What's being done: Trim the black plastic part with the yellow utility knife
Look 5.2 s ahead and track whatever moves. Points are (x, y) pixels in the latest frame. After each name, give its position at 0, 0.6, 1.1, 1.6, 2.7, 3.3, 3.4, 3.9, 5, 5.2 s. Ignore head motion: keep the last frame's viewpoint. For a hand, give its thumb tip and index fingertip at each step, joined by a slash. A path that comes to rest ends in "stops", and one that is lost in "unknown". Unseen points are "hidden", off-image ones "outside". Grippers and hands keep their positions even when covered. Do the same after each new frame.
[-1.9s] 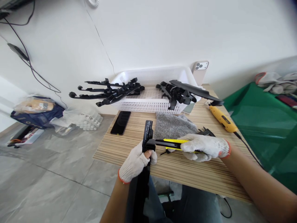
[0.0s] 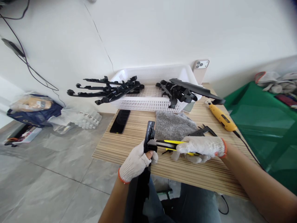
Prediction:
yellow utility knife: (176, 146) (175, 143) (177, 140) (176, 135) (172, 126) (173, 126) (174, 127) (171, 132) (162, 138) (161, 143)
left hand: (155, 150)/(155, 152) (154, 149)/(153, 157) (153, 148)/(155, 146) (154, 147)/(155, 142) (154, 147)/(156, 143) (154, 147)/(155, 143) (154, 147)/(155, 142) (154, 146)/(153, 142) unknown
right hand: (181, 154)/(178, 157) (174, 150)/(177, 155) (174, 145)/(178, 146) (171, 141)/(175, 143) (171, 132)/(167, 127) (173, 131)/(166, 125) (173, 133)/(167, 124) (169, 135)/(167, 127) (165, 143)/(159, 128) (163, 152)/(157, 129)

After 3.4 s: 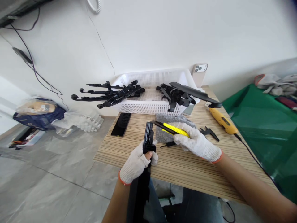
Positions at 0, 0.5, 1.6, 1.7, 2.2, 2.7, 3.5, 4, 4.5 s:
yellow utility knife: (174, 130) (172, 135) (163, 141) (162, 146) (161, 148) (158, 149) (160, 145) (161, 144) (164, 142)
right hand: (173, 136)/(167, 127) (170, 138)/(167, 130) (165, 146)/(160, 131) (164, 155)/(157, 132) (160, 161)/(158, 135) (157, 159)/(155, 136) (158, 153)/(160, 133) (159, 153)/(161, 132) (165, 151)/(162, 129)

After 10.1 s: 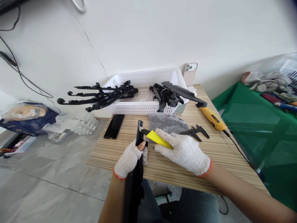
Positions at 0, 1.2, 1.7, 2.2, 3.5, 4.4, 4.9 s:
long black plastic part: (137, 171) (136, 168) (63, 212) (62, 214) outside (139, 173) (141, 177)
yellow utility knife: (159, 140) (164, 132) (145, 131) (144, 125) (96, 185) (172, 135) (164, 141)
left hand: (147, 141)/(144, 148) (143, 143)/(143, 146) (59, 186)/(66, 186) (61, 190)/(67, 188) (39, 214)/(51, 211) (142, 141)/(144, 141) (147, 144)/(148, 144)
right hand: (157, 145)/(157, 129) (161, 137)/(161, 126) (149, 131)/(142, 127) (148, 122)/(140, 123) (98, 186)/(94, 185) (165, 134)/(165, 134) (160, 143)/(155, 137)

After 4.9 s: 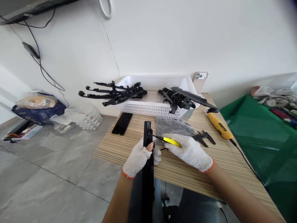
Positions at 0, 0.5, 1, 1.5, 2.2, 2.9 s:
long black plastic part: (148, 172) (148, 171) (149, 171) (148, 172) (149, 165) (151, 159)
yellow utility knife: (171, 141) (171, 141) (171, 142) (169, 143) (170, 139) (176, 131)
right hand: (167, 143)/(162, 137) (167, 143)/(164, 136) (168, 143)/(165, 137) (166, 144)/(165, 137) (166, 140)/(166, 132) (171, 133)/(171, 127)

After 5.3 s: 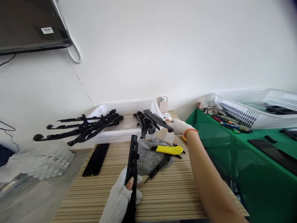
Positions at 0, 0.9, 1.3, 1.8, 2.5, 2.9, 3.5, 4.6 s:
long black plastic part: (132, 185) (130, 189) (131, 193) (130, 191) (132, 194) (133, 195) (132, 197) (132, 199)
white sanding block: hidden hidden (170, 154) (141, 165) (142, 152) (134, 164) (137, 162) (142, 154)

